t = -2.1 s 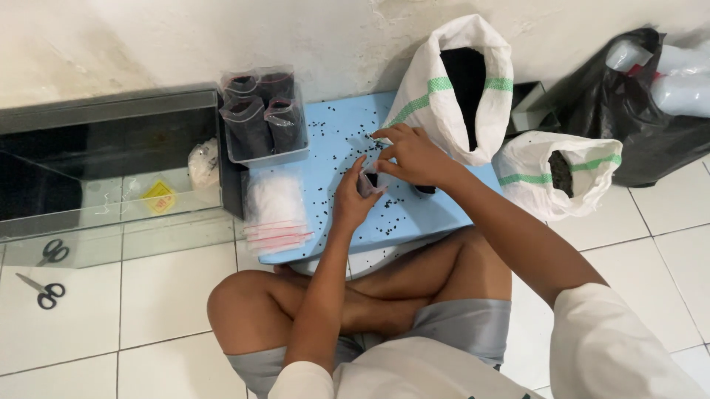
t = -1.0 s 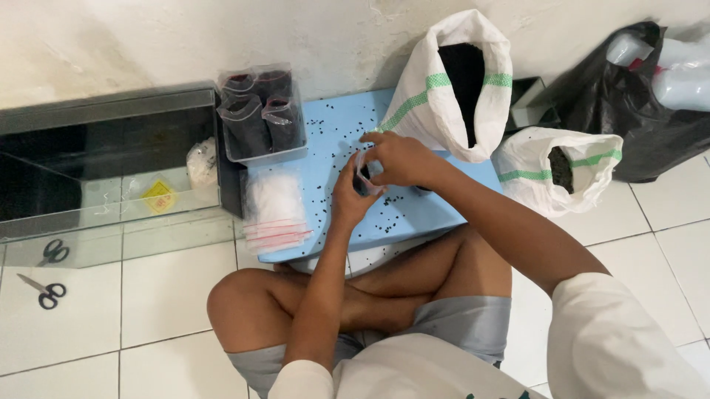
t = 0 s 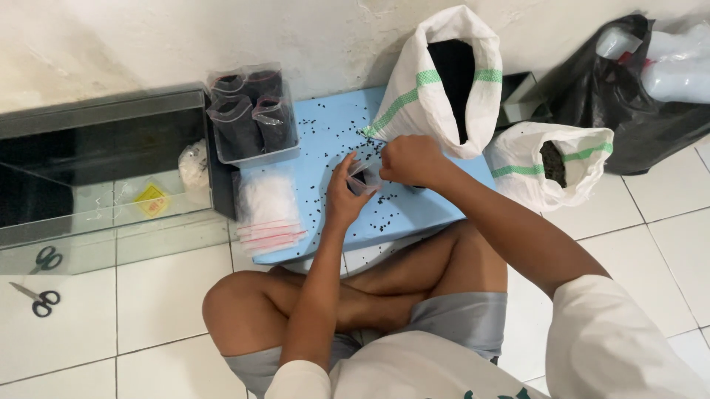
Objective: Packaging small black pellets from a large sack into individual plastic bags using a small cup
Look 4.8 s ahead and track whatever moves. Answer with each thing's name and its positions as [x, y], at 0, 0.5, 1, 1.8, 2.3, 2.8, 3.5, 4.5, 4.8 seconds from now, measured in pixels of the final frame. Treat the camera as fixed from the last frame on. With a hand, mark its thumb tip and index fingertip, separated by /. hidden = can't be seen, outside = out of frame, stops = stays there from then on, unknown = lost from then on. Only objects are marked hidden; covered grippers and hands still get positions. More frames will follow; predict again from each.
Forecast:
small clear plastic cup: [417, 187] [417, 187] [417, 174] [395, 163] [388, 162] [385, 161] [381, 159] stops
left hand: [378, 186]/[354, 153] [381, 184]/[353, 150] [384, 180]/[356, 150] [384, 184]/[351, 146] [385, 182]/[348, 143] [380, 176]/[365, 147] [384, 175]/[366, 146] stops
right hand: [379, 168]/[397, 170] [411, 181]/[421, 185] [406, 189]/[419, 155] [387, 182]/[381, 134] [386, 185]/[374, 139] [385, 182]/[365, 139] [387, 178]/[362, 138] [385, 177]/[360, 145] [386, 176]/[360, 147]

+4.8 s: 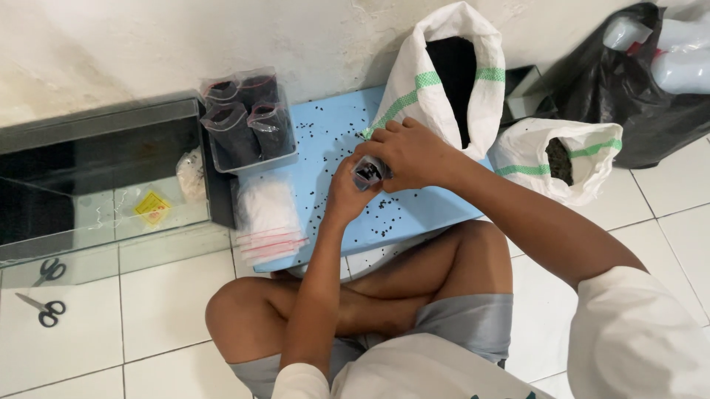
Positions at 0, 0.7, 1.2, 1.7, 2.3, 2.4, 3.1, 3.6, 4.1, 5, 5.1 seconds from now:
small clear plastic cup: [378, 167] [376, 166] [399, 159] [418, 179] [422, 184] stops
left hand: [384, 177]/[367, 154] [381, 181]/[362, 151] [385, 182]/[362, 147] [376, 184]/[354, 154] [367, 196]/[347, 160] [358, 189]/[344, 163] [351, 180]/[348, 178] [356, 175]/[353, 173] [341, 166]/[340, 168] [388, 210]/[362, 158] [391, 199]/[369, 162]
right hand: [386, 182]/[359, 153] [384, 183]/[359, 148] [389, 185]/[396, 130] [407, 193]/[421, 163] [402, 190]/[404, 164] [390, 180]/[387, 160] [374, 173]/[372, 161] [377, 180]/[376, 178] [372, 184]/[375, 183] [366, 169]/[375, 168] [367, 171]/[374, 168]

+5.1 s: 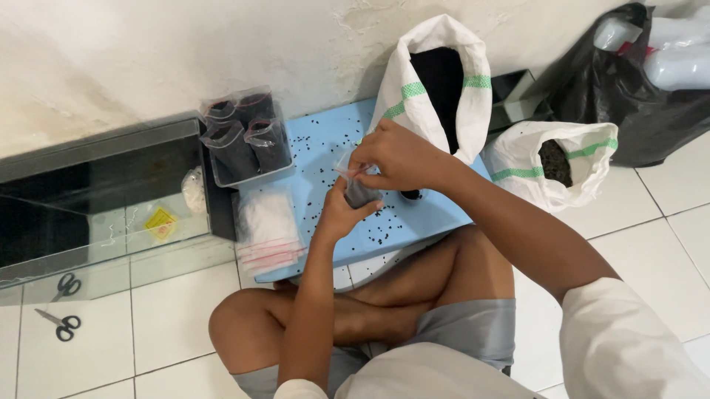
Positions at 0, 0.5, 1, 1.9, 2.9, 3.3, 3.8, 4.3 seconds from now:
small clear plastic cup: [410, 194] [410, 194] [410, 194] [410, 194] [398, 188] [389, 190] [371, 185] [368, 183]
left hand: [384, 206]/[362, 171] [370, 198]/[340, 171] [370, 197]/[342, 170] stops
right hand: [355, 180]/[361, 177] [404, 201]/[403, 194] [363, 198]/[349, 183] [407, 212]/[421, 168] [392, 201]/[413, 158] [397, 212]/[398, 150] [392, 199]/[368, 147] [386, 190]/[357, 144]

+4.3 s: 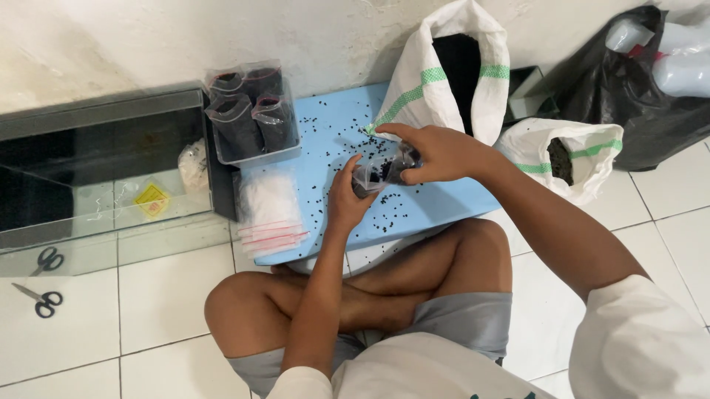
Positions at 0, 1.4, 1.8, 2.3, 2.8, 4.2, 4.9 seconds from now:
small clear plastic cup: [399, 163] [391, 162] [388, 161] [390, 159] [422, 173] [417, 189] [417, 189]
left hand: [379, 186]/[358, 153] [380, 187]/[357, 154] [379, 188]/[358, 154] [378, 187]/[358, 153] [375, 180]/[347, 153] [389, 183]/[371, 159] [342, 185]/[319, 157]
right hand: [404, 175]/[376, 126] [396, 173]/[369, 135] [391, 172]/[368, 135] [397, 174]/[372, 136] [419, 198]/[430, 141] [368, 171]/[377, 159] [367, 194]/[369, 190]

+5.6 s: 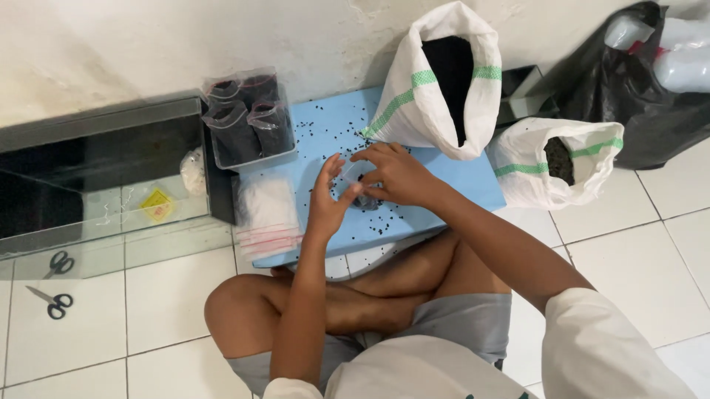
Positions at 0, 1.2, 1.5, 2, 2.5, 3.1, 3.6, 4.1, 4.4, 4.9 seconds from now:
small clear plastic cup: [409, 189] [409, 189] [409, 189] [409, 189] [408, 180] [407, 172] [386, 168] [387, 190] [406, 171] [395, 161]
left hand: [360, 185]/[336, 155] [382, 214]/[364, 182] [379, 193]/[357, 171] [377, 191]/[351, 173] [385, 196]/[360, 175] [385, 193]/[360, 170] [386, 193]/[359, 167] [382, 193]/[357, 165] [388, 196]/[360, 166] [388, 196]/[361, 165]
right hand: [358, 192]/[367, 189] [355, 181]/[357, 181] [370, 178]/[364, 176] [420, 191]/[425, 167] [398, 193]/[411, 150] [402, 192]/[392, 132] [387, 193]/[385, 119] [394, 213]/[371, 148] [410, 195]/[383, 132] [406, 182]/[369, 137]

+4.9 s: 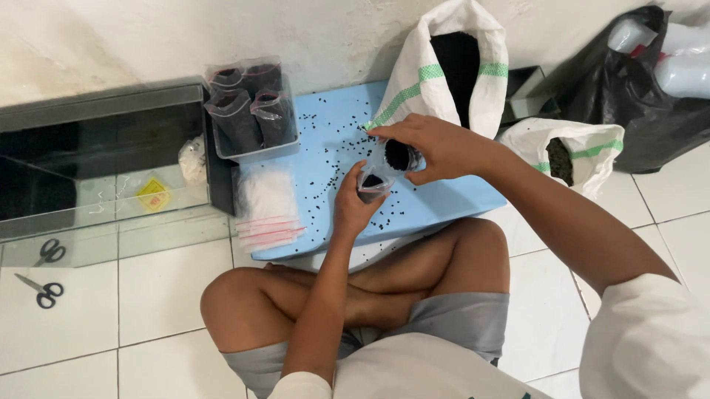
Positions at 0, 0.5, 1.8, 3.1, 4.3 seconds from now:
small clear plastic cup: [401, 155] [391, 162] [386, 163] [385, 168] [385, 172]
right hand: [410, 178]/[373, 131] [411, 177]/[366, 147] [410, 168]/[362, 155] [412, 168]/[378, 164] [410, 171]/[362, 163]

